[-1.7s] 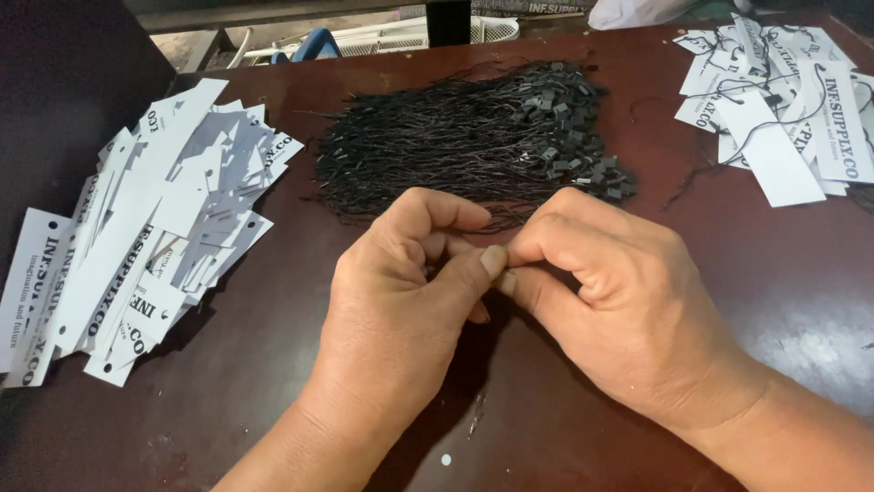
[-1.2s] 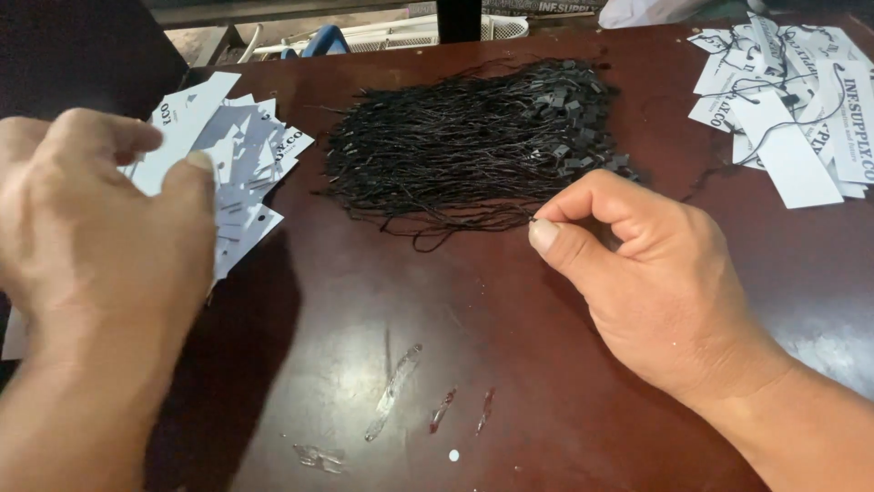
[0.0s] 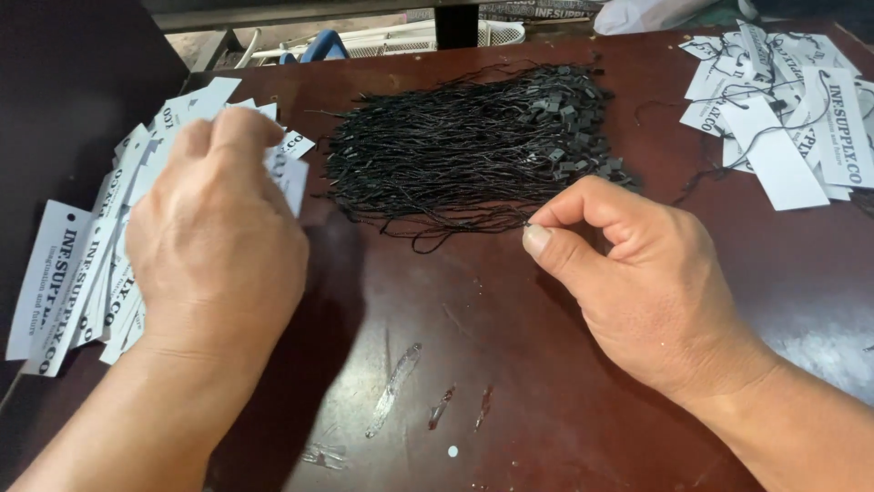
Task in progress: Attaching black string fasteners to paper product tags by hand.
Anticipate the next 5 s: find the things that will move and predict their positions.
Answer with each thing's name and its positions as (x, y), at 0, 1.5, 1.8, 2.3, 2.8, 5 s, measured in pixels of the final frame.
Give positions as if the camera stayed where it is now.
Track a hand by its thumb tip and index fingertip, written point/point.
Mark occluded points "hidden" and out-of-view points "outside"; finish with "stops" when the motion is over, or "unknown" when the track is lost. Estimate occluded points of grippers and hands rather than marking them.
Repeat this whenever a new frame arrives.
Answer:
white printed paper tag: (288, 180) (534, 212) (524, 275) (535, 231) (505, 333) hidden
black string fastener: (527, 225) (588, 183) (551, 212) (550, 214) (536, 228) hidden
left hand: (246, 177)/(270, 143) (532, 246)/(552, 198) (527, 229)/(568, 218) (531, 260)/(562, 232) (519, 234)/(527, 256) (529, 274)/(510, 288)
right hand: (534, 236)/(537, 251) (598, 180)/(597, 199) (556, 223)/(557, 243) (549, 222)/(547, 249) (526, 240)/(534, 270) unknown

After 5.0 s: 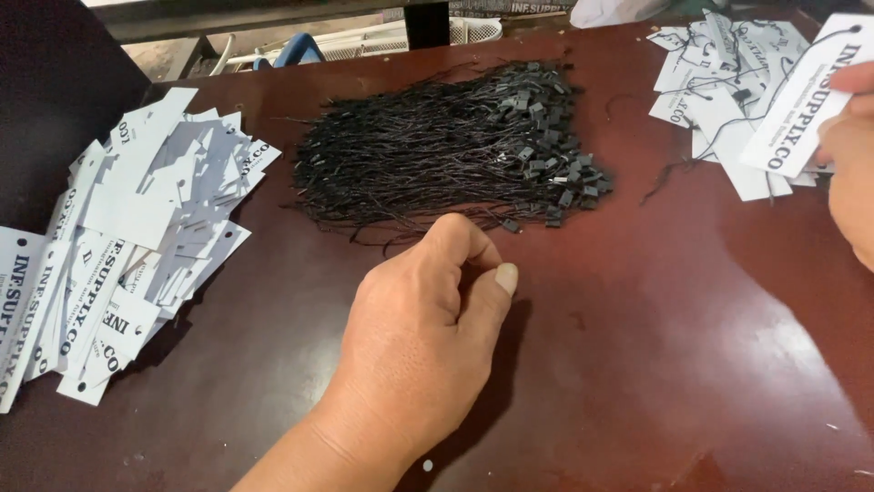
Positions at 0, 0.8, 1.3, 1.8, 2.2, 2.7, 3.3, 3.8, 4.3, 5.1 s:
white printed paper tag: hidden (775, 63) (688, 123) stops
black string fastener: hidden hidden hidden hidden hidden hidden hidden (538, 215) (565, 211) (535, 175)
left hand: (499, 272)/(481, 287) (486, 291)/(472, 301) (503, 292)/(490, 301) (474, 255)/(467, 279) (475, 256)/(467, 278) (489, 265)/(476, 281) (490, 265)/(477, 280) (508, 237)/(505, 235) (502, 215)/(502, 220) (444, 153)/(448, 163)

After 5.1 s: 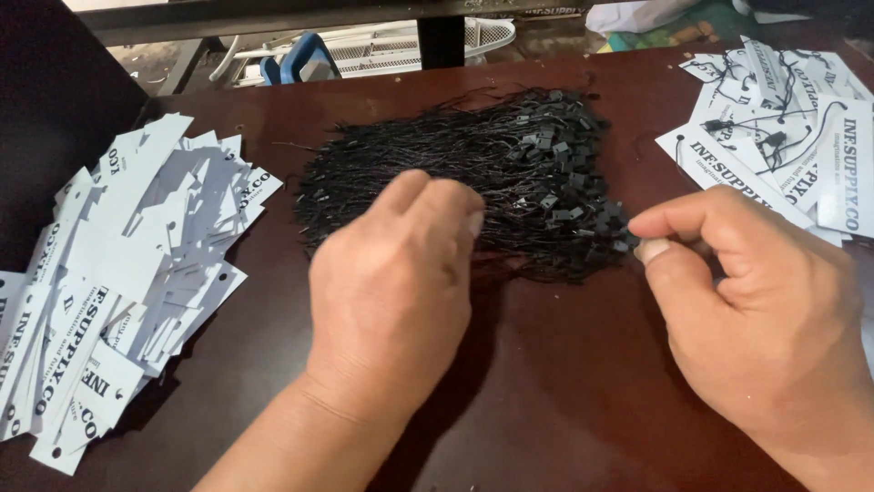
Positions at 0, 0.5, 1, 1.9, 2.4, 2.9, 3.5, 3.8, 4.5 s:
black string fastener: (560, 238) (505, 225) (497, 264) (479, 337) (488, 321) stops
left hand: (460, 212)/(463, 223) (350, 199)/(363, 199) (426, 279)/(446, 256) (457, 322)/(484, 269) (203, 265)/(125, 235) (160, 274)/(141, 254) (123, 205)/(118, 208) (207, 176)/(133, 188) (190, 156)/(176, 158)
right hand: (673, 244)/(645, 236) (682, 251)/(652, 247) (618, 283)/(616, 265) (488, 345)/(492, 348) (500, 330)/(506, 347) stops

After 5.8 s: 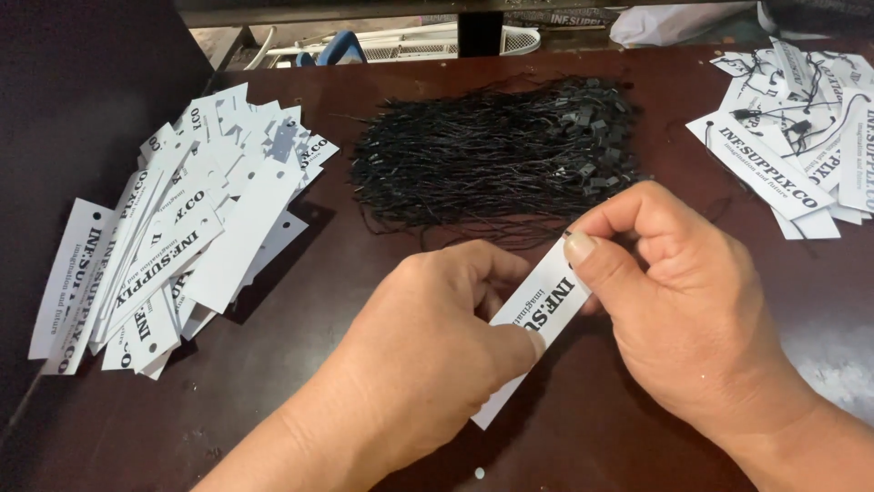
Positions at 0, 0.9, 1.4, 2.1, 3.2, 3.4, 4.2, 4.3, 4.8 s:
white printed paper tag: (533, 328) (543, 279) (555, 369) (660, 265) (850, 168) outside (864, 161) stops
black string fastener: (568, 234) (563, 228) (547, 252) (643, 191) (847, 122) outside (856, 147) stops
left hand: (518, 341)/(545, 304) (537, 314)/(568, 250) (536, 267)/(533, 281) (401, 218)/(417, 238) (529, 307)/(526, 325) (524, 309)/(520, 328) (527, 307)/(524, 327) (526, 306)/(522, 326) (449, 241)/(462, 266)
right hand: (575, 243)/(579, 259) (566, 247)/(564, 262) (548, 272)/(545, 278) (684, 215)/(690, 228) (850, 190)/outside outside outside outside/(870, 166) (661, 267)/(641, 253)

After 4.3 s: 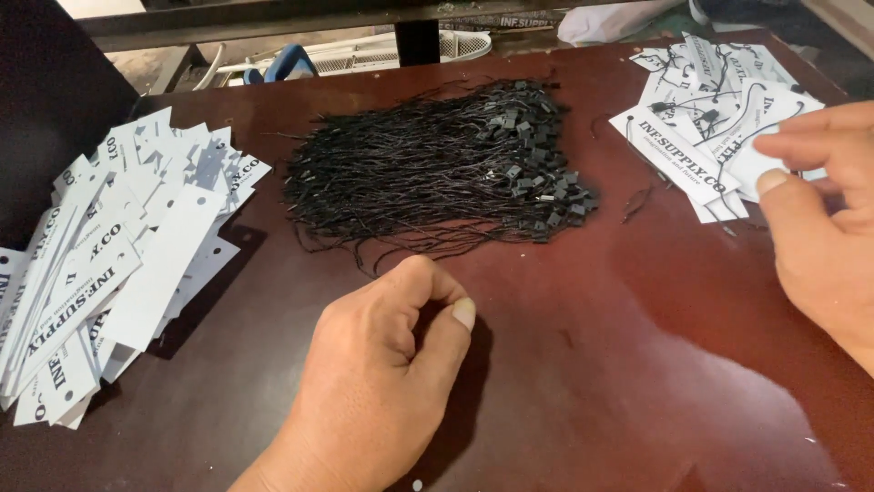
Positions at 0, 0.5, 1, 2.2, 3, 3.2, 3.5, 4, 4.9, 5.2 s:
black string fastener: hidden hidden hidden hidden (530, 253) (530, 254) (543, 229) (540, 229) (551, 218) (548, 210)
left hand: (455, 309)/(453, 329) (370, 252)/(384, 276) (212, 254)/(146, 229) (478, 275)/(462, 292) (473, 278)/(458, 290) (490, 284)/(482, 287) (497, 282)/(480, 275) (494, 281)/(471, 286) (535, 254)/(520, 249) (531, 251)/(525, 204)
right hand: (782, 177)/(764, 149) (580, 260)/(560, 248) (579, 248)/(560, 222) (554, 273)/(547, 216) (574, 257)/(571, 256) (572, 253)/(583, 263) (577, 237)/(568, 234) (584, 223)/(564, 221) (584, 218)/(571, 206) (584, 218)/(568, 205)

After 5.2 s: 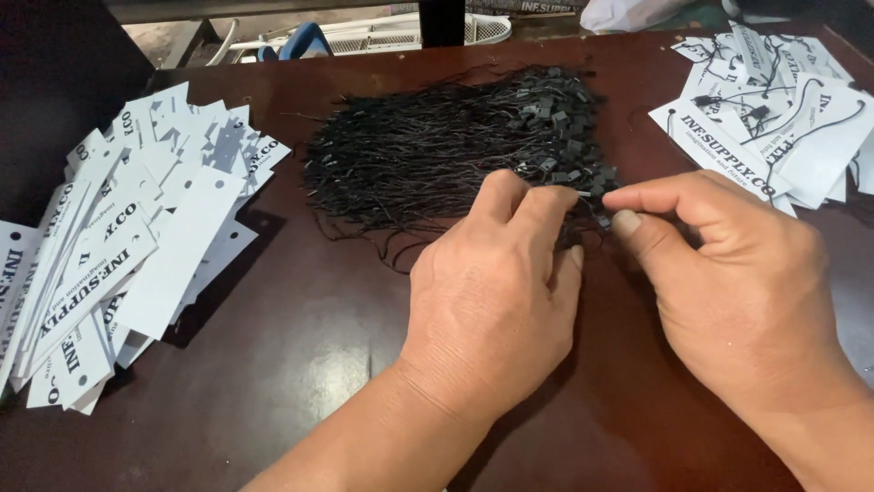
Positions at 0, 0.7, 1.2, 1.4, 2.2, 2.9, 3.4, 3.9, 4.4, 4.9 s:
white printed paper tag: (180, 253) (180, 253) (180, 253) (180, 253) (180, 253) (180, 253) (180, 253) (300, 259) (430, 265) (567, 335)
black string fastener: (590, 208) (600, 211) (641, 201) (631, 173) (469, 244) (558, 279) (550, 281) (548, 281) (554, 277) (581, 251)
left hand: (574, 252)/(568, 201) (538, 222)/(535, 174) (582, 215)/(578, 218) (510, 179)/(512, 188) (440, 216)/(453, 190) (550, 288)/(566, 230) (258, 225)/(196, 208) (200, 186)/(197, 203) (397, 252)/(419, 247) (545, 311)/(574, 275)
right hand: (631, 218)/(613, 204) (662, 206)/(660, 202) (704, 184)/(707, 180) (760, 172)/(774, 163) (762, 196)/(736, 192) (554, 311)/(561, 303) (567, 291)/(572, 295) (567, 292)/(571, 300) (574, 283)/(577, 286) (590, 265)/(594, 265)

